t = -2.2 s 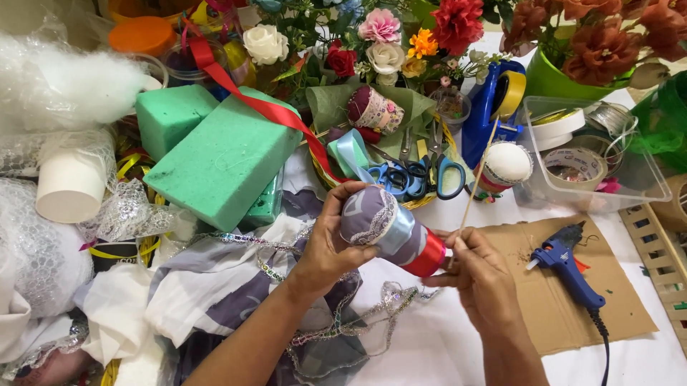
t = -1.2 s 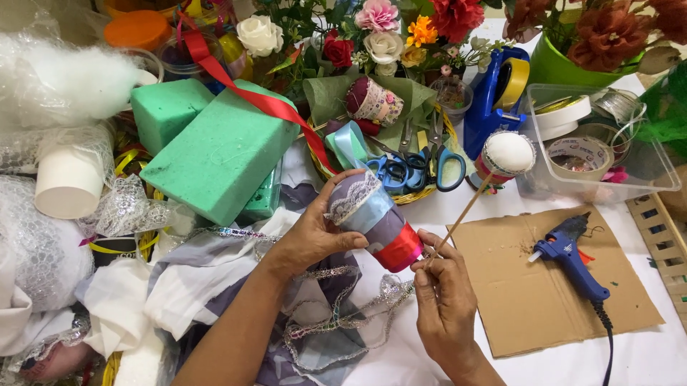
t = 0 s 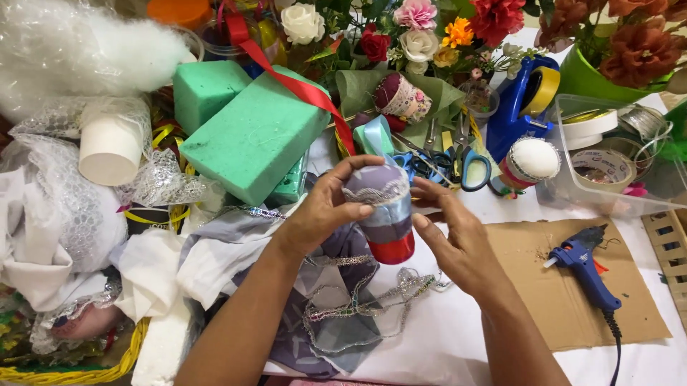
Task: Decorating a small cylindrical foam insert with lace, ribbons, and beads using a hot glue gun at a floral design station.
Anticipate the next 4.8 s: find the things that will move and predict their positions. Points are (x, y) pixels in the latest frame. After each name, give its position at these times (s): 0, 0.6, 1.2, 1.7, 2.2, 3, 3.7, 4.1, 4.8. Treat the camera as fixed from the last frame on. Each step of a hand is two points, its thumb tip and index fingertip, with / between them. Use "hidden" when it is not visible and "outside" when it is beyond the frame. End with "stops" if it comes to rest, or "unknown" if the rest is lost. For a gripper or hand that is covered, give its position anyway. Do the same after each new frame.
purple fabric-topped cup with lace and ribbons: (382, 211) (403, 195) (399, 188) (401, 183) (405, 183) (378, 183) (395, 171) (407, 176) (426, 195)
left hand: (371, 211)/(382, 158) (395, 224)/(374, 144) (397, 218)/(376, 158) (411, 224)/(376, 156) (414, 234)/(396, 184) (343, 210)/(395, 197) (382, 208)/(388, 177) (407, 221)/(384, 172) (417, 234)/(397, 186)
right hand: (419, 215)/(415, 179) (413, 235)/(424, 180) (455, 210)/(431, 175) (416, 227)/(432, 173) (416, 231)/(436, 173) (454, 214)/(444, 179) (443, 211)/(431, 187) (448, 208)/(441, 184) (456, 220)/(477, 169)

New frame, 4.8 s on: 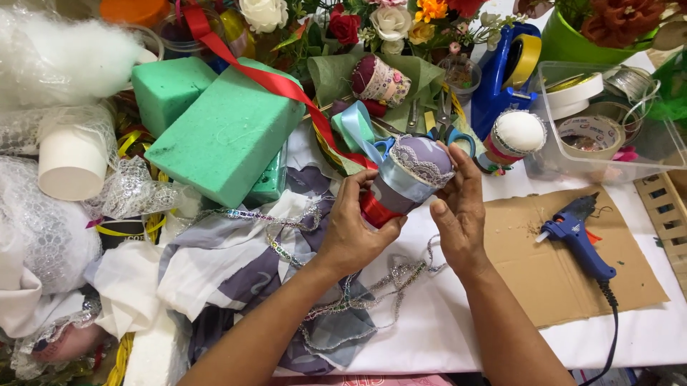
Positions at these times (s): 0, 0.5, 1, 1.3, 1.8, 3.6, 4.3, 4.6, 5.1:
purple fabric-topped cup with lace and ribbons: (406, 180) (409, 186) (403, 193) (398, 199) (399, 198) (408, 201) (407, 201) (421, 195) (469, 178)
yellow and green bead flower: hidden hidden hidden hidden hidden hidden (121, 308) (376, 235) (407, 234)
pink and silver bead flower: hidden hidden hidden hidden hidden hidden hidden (380, 244) (412, 224)
green and pink bead flower: hidden hidden hidden hidden hidden hidden hidden (354, 230) (398, 251)
green and silver bead flower: hidden hidden hidden hidden hidden hidden hidden (376, 235) (417, 222)
right hand: (438, 203)/(456, 147) (432, 193)/(451, 147) (414, 201)/(431, 155) (409, 205)/(418, 160) (404, 211)/(418, 157) (408, 216)/(412, 165) (406, 214)/(411, 167) (421, 205)/(432, 158) (472, 186)/(494, 138)

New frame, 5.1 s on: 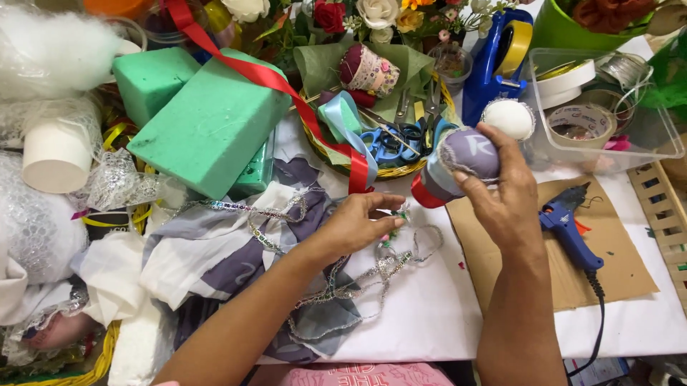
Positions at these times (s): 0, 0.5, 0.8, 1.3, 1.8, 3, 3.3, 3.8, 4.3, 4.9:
purple fabric-topped cup with lace and ribbons: (455, 165) (387, 192) (360, 197) (335, 184) (337, 186) (339, 187) (343, 188) (340, 186) (346, 188) (358, 188)
pink and silver bead flower: (400, 213) (398, 210) (396, 209) (393, 206) (396, 206) (407, 206) (405, 205) (398, 197) (369, 221) (410, 208)
green and pink bead flower: (386, 240) (380, 242) (376, 243) (370, 244) stops
green and silver bead flower: (401, 210) (397, 204) (394, 199) (389, 191) stops
left hand: (403, 223)/(404, 200) (392, 240)/(377, 177) (371, 221)/(366, 181) (336, 193)/(338, 175) (339, 197)/(340, 175) (343, 194)/(343, 179) (347, 198)/(347, 177) (343, 192)/(344, 178) (351, 193)/(349, 178) (371, 223)/(352, 174)
right hand: (458, 174)/(481, 124) (397, 196)/(402, 148) (397, 180)/(398, 142) (413, 221)/(407, 215) (404, 213)/(398, 203) (415, 203)/(409, 194) (411, 205)/(400, 196) (404, 194)/(397, 186) (376, 221)/(370, 216) (442, 187)/(436, 177)

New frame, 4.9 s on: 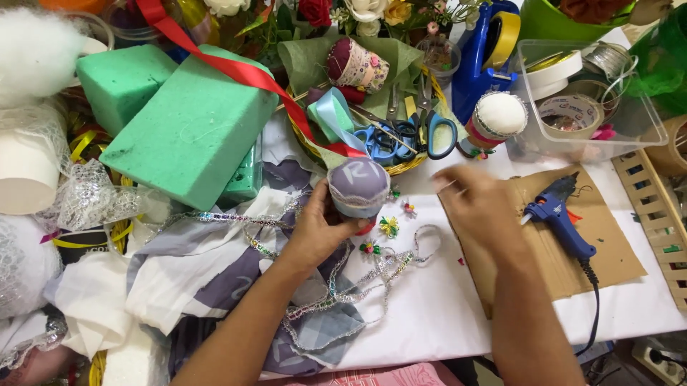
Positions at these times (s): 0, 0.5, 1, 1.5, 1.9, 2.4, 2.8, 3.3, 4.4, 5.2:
white-topped cup with pink and blue ribbons: (494, 122) (488, 120) (510, 134) (441, 232) (392, 254) (359, 250) (331, 244) (355, 231) (422, 212) (436, 219)
left hand: (373, 228)/(349, 178) (367, 230)/(349, 178) (353, 223)/(330, 171) (372, 242)/(355, 187) (384, 255)/(373, 193) (328, 229)/(390, 216) (291, 212)/(367, 183) (332, 226)/(322, 181) (383, 223)/(363, 170) (414, 239)/(391, 180)
right hand: (442, 187)/(435, 178) (471, 127)/(499, 76) (507, 120)/(524, 88) (435, 220)/(424, 167) (372, 243)/(371, 183) (477, 226)/(421, 186) (438, 305)/(427, 257) (399, 308)/(406, 236) (454, 244)/(414, 231) (462, 272)/(468, 218)

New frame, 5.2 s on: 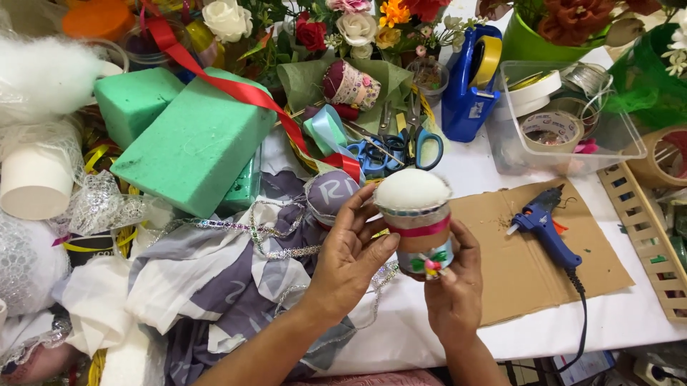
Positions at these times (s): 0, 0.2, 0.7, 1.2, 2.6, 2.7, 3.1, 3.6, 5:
white-topped cup with pink and blue ribbons: (418, 222) (405, 226) (394, 234) (403, 241) (404, 238) (408, 238) (394, 239) (335, 250) (335, 275)
left hand: (394, 238)/(376, 186) (392, 237)/(370, 185) (390, 237)/(367, 190) (388, 250)/(372, 187) (373, 237)/(382, 183) (384, 246)/(383, 181) (388, 242)/(374, 184) (335, 259)/(316, 194) (334, 260)/(323, 227)
right hand: (443, 272)/(450, 222) (436, 274)/(440, 224) (423, 283)/(428, 234) (430, 286)/(440, 231) (442, 272)/(430, 230) (455, 256)/(416, 235) (436, 250)/(395, 243) (447, 234)/(442, 215) (396, 224)/(395, 213)

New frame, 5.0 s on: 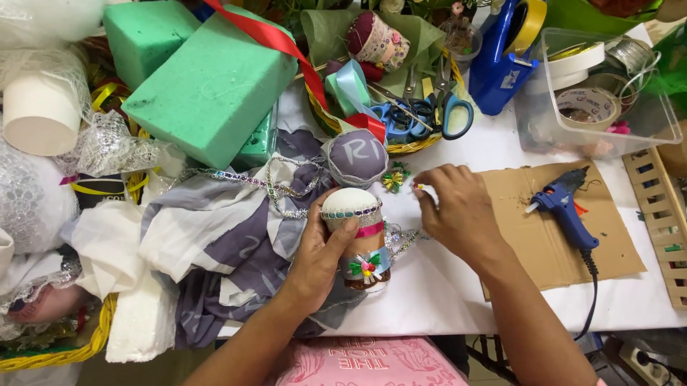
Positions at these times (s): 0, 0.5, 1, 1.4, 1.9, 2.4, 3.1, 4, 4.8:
yellow and green bead flower: (394, 178) (389, 192) (396, 195) (378, 229) (368, 229) (371, 228) (374, 234) (379, 225) (379, 230)
left hand: (359, 221)/(345, 188) (354, 218)/(344, 190) (353, 215)/(347, 190) (361, 215)/(352, 188) (374, 230)/(349, 185) stops
right hand: (419, 192)/(418, 181) (402, 200)/(398, 191) (404, 195)/(402, 191) (384, 227)/(384, 229) (378, 226)/(379, 225) (387, 225)/(388, 233) (388, 228)/(392, 238) (391, 228)/(387, 234) (391, 223)/(390, 232)

